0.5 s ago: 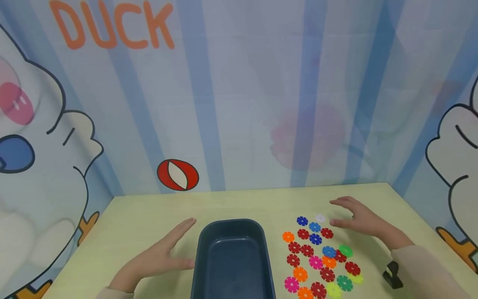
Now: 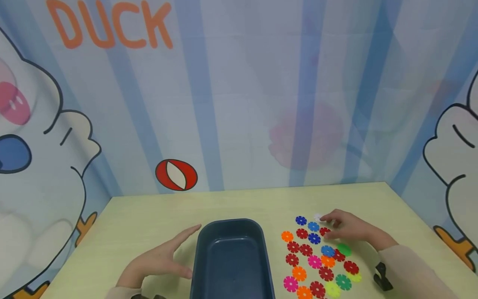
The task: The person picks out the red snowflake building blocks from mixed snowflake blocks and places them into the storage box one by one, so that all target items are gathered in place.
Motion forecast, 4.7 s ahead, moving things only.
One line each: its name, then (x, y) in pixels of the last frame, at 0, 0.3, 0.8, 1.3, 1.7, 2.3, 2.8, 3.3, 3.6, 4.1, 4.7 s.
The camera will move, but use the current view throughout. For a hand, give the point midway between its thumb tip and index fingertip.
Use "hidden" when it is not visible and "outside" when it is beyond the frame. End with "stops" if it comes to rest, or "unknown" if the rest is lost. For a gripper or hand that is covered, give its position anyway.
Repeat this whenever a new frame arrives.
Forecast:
red snowflake block: (325, 232) (324, 232) (325, 231) (325, 230) (325, 229) (313, 219) (276, 229) (240, 257) (228, 274) (219, 289) (220, 296)
right hand: (315, 223) (315, 225) (316, 226) (316, 226) (315, 225) (302, 214) (271, 224) (237, 248) (226, 263) (219, 279) (221, 288)

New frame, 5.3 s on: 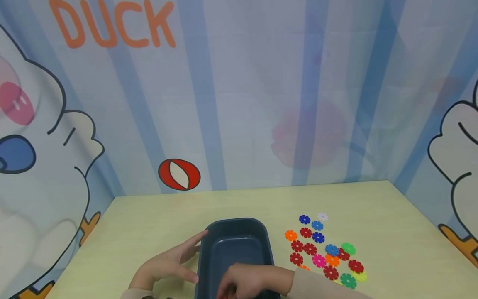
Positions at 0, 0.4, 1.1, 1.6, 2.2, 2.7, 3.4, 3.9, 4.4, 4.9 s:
red snowflake block: (305, 233) (305, 233) (305, 233) (305, 233) (305, 233) (305, 233) (305, 231) (305, 229) (302, 229) (288, 218)
right hand: (225, 290) (226, 287) (237, 258) (269, 237) (285, 223) (292, 223) (295, 226) (296, 227) (295, 223) (282, 212)

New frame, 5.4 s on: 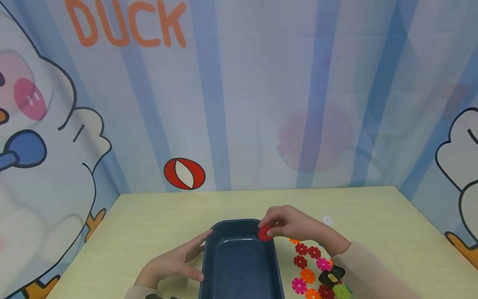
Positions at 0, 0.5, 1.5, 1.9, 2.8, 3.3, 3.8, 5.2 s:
red snowflake block: (265, 233) (240, 260) (227, 286) (228, 290) stops
right hand: (261, 226) (237, 250) (227, 272) (229, 275) (235, 254) (267, 227) (286, 228) (292, 253)

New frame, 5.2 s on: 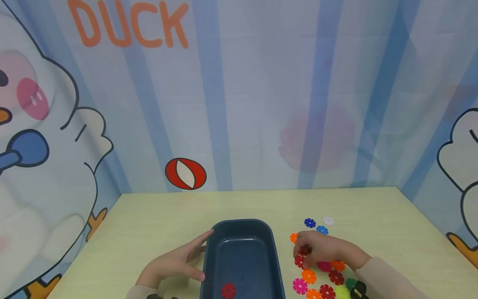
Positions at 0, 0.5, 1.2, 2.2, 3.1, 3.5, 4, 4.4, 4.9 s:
red snowflake block: (300, 262) (300, 259) (299, 241) (243, 246) (228, 266) (228, 269) stops
right hand: (293, 253) (294, 252) (291, 231) (241, 236) (228, 254) (230, 255) (229, 253) (231, 243) (257, 229)

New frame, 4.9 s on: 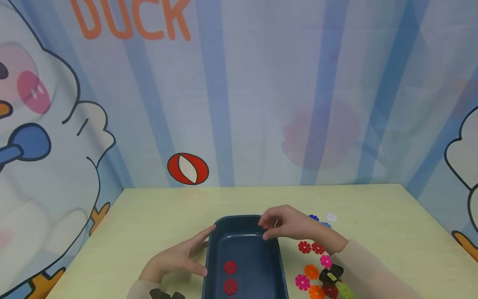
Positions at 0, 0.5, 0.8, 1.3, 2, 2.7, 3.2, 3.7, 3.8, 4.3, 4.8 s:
red snowflake block: (305, 247) (305, 247) (305, 247) (303, 246) (303, 247) (306, 248) (296, 232) (274, 227) (269, 230) (244, 237) (237, 246)
right hand: (260, 226) (283, 231) (289, 235) (295, 239) (295, 242) (297, 239) (289, 222) (269, 219) (264, 221) (242, 228) (234, 235)

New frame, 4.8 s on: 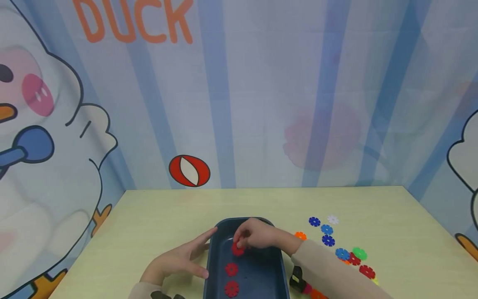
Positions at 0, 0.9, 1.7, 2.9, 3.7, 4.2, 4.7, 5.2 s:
right hand: (236, 237) (235, 240) (242, 228) (305, 235) (310, 243) (310, 244) (308, 243) (310, 237)

